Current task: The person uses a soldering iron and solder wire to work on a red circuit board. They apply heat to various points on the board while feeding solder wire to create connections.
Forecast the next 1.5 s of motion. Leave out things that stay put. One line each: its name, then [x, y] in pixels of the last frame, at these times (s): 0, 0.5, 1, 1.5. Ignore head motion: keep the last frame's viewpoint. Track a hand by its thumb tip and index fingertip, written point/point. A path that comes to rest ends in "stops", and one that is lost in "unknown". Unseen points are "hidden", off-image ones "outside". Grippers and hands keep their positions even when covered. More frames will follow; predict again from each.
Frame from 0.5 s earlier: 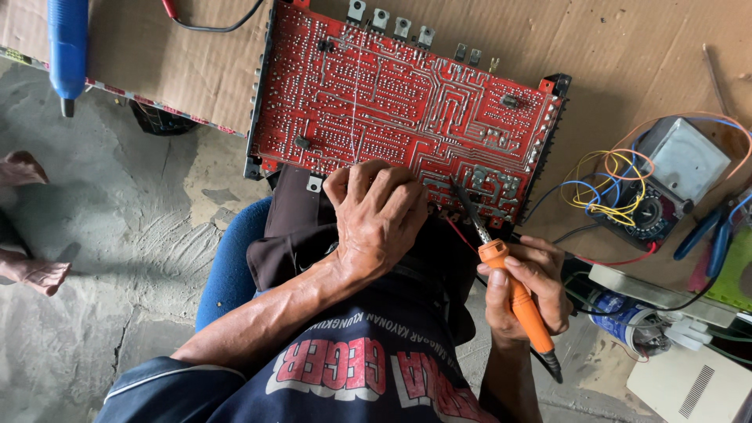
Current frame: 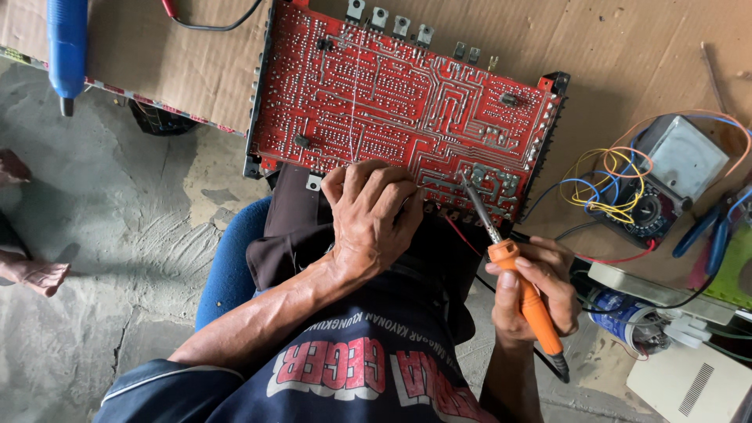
orange soldering iron: [517, 276] [513, 239] [523, 220] [493, 244]
thin silver solder wire: [353, 123] [373, 135] [363, 130] [369, 147]
left hand: [416, 184]/[414, 191] [447, 229]/[451, 224] [436, 218]/[432, 219] [425, 249]/[421, 244]
right hand: [511, 275]/[521, 271] [484, 236]/[502, 224] [487, 223]/[513, 209] [460, 246]/[480, 233]

